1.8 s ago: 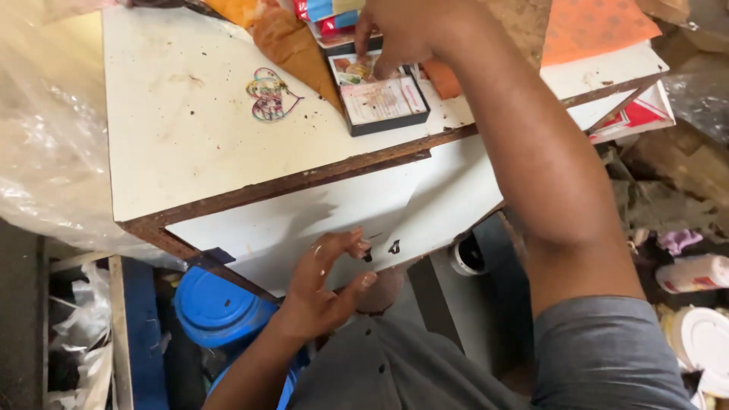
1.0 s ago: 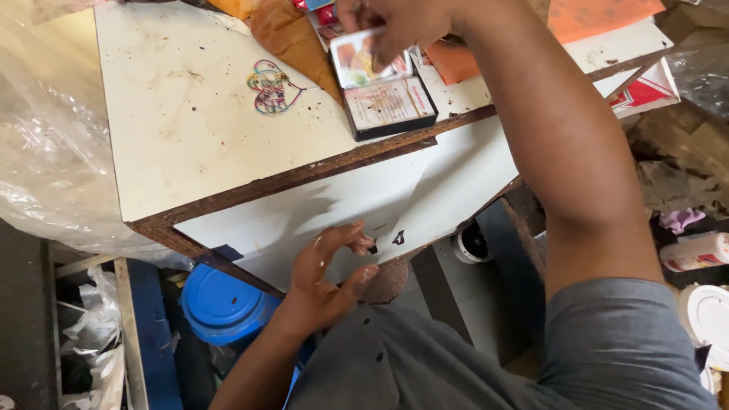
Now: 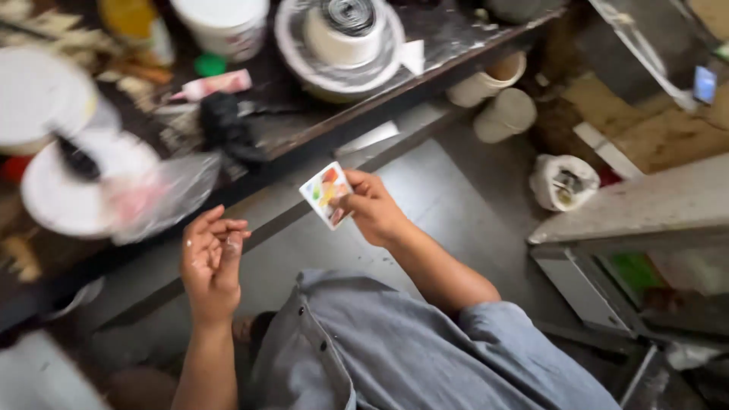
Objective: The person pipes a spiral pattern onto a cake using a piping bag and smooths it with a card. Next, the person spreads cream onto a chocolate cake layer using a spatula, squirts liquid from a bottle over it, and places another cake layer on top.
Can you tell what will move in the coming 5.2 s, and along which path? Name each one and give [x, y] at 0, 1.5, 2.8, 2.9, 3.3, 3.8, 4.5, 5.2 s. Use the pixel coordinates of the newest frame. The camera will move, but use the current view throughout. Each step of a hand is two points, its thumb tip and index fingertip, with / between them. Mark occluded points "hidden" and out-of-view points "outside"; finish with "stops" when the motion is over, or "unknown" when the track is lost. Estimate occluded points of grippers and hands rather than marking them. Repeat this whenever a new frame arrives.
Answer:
playing card: [327, 195] outside [371, 3] stops
round metal cake turntable: [339, 51] [349, 16] [343, 25] [342, 25] [342, 26] [341, 27] stops
left hand: [236, 234]/[219, 209] [315, 91]/[310, 93] [309, 99]/[312, 103] [309, 99]/[312, 104] [309, 99]/[311, 104] [308, 97]/[312, 102] stops
right hand: [334, 201]/[322, 187] outside [375, 22]/[362, 2] [374, 21]/[362, 2] [375, 20]/[364, 2] [377, 23]/[365, 4] stops

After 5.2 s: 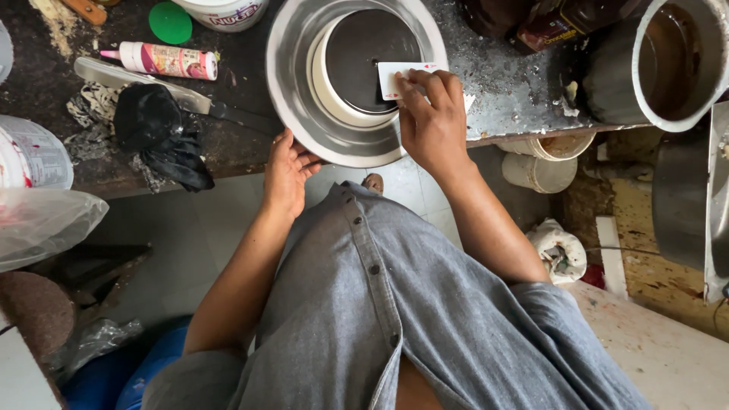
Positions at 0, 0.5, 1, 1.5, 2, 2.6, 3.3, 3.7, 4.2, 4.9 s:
playing card: [406, 81] [406, 80] [411, 96] [489, 90] [499, 83] [370, 119] outside outside outside hidden
left hand: [285, 132]/[299, 129] [287, 131]/[301, 129] [288, 126]/[307, 124] [329, 154]/[329, 152] [331, 162]/[330, 159] [279, 203]/[264, 185] outside outside [159, 206]/[168, 169] [411, 247]/[418, 237]
right hand: [408, 107]/[398, 78] [410, 110]/[400, 79] [432, 115]/[424, 88] [498, 98]/[493, 90] [507, 89]/[504, 73] [386, 114]/[379, 84] outside [159, 142]/[132, 117] [252, 176]/[247, 156] [434, 287]/[455, 282]

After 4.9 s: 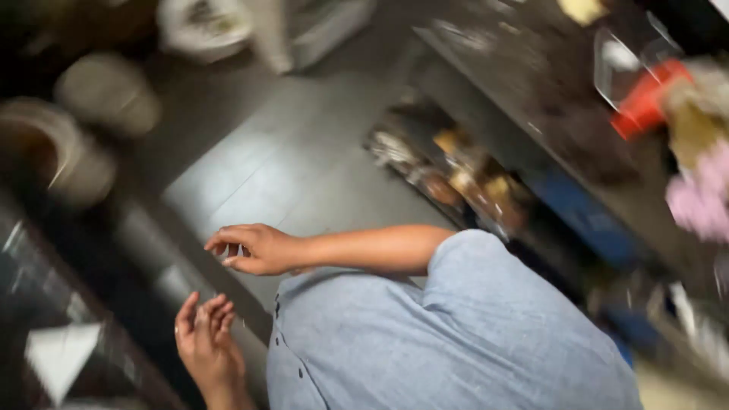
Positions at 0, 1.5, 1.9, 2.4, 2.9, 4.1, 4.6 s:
left hand: [206, 308]/[201, 293] [463, 17]/[473, 7] [326, 2]/outside outside [38, 1]/[18, 21] outside/[174, 397] outside
right hand: [236, 258]/[218, 244] [469, 35]/[476, 3] [351, 13]/outside outside outside/[53, 12] outside outside

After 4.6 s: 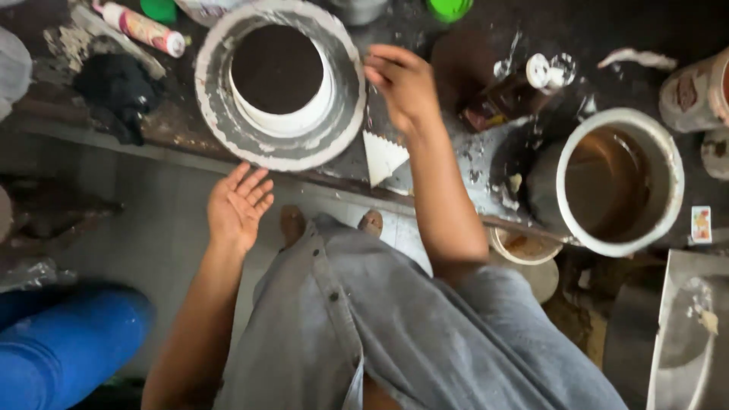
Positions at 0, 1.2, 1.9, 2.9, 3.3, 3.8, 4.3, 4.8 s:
left hand: [226, 174]/[245, 161] [228, 161]/[230, 155] [218, 158]/[216, 149] [215, 154]/[211, 147] [219, 159]/[216, 150] [213, 155]/[207, 144] [216, 156]/[211, 147] [219, 154]/[211, 145]
right hand: [384, 54]/[381, 44] [396, 50]/[392, 35] [401, 48]/[400, 21] [415, 39]/[411, 20] [432, 39]/[429, 23] [450, 52]/[453, 30] [380, 68]/[385, 56] [394, 83]/[406, 67]

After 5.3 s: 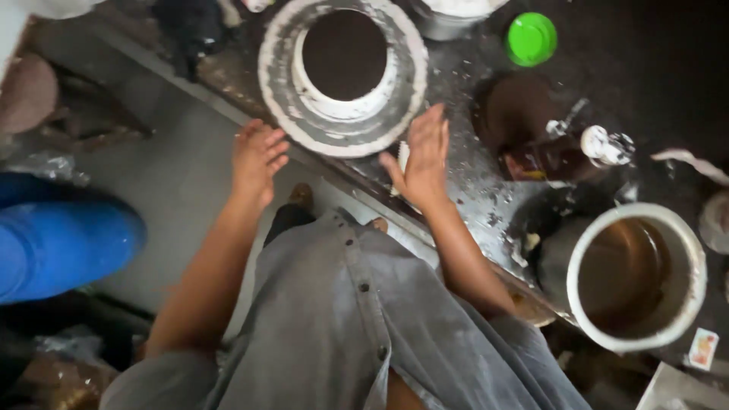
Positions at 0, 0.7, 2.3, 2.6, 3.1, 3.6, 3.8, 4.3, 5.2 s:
palette knife with black handle: outside outside outside outside outside outside outside outside [171, 384]
left hand: [265, 131]/[261, 122] [161, 45]/[162, 24] outside outside outside outside outside outside [71, 403]/[78, 401]
right hand: [384, 160]/[414, 119] [233, 73]/[240, 32] unknown

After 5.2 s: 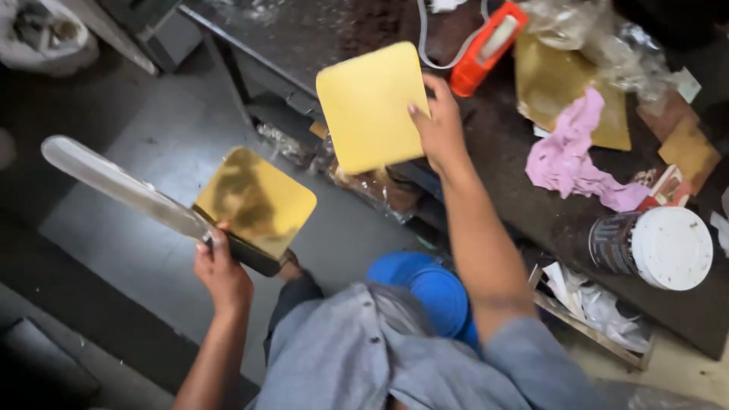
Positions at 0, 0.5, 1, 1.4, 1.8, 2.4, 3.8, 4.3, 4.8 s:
small white cake with chocolate top: hidden hidden hidden outside outside outside [270, 62] [294, 39] outside
palette knife with black handle: [154, 205] outside outside outside outside outside [356, 232] [421, 123] [391, 197]
square gold cake board: [255, 205] [118, 197] outside outside outside outside [255, 62] [279, 46] outside
square gold cake board: [374, 108] [352, 41] [352, 41] [352, 41] [352, 41] [352, 41] [352, 41] [362, 40] [335, 12]
left hand: [214, 228]/[225, 221] [81, 240]/[97, 230] outside outside outside outside [228, 12]/[251, 24] outside/[274, 9] [262, 24]/[291, 4]
right hand: [414, 105]/[422, 78] [197, 189]/[181, 153] outside outside outside outside [287, 282]/[309, 271] [369, 129]/[373, 135] [336, 159]/[337, 173]

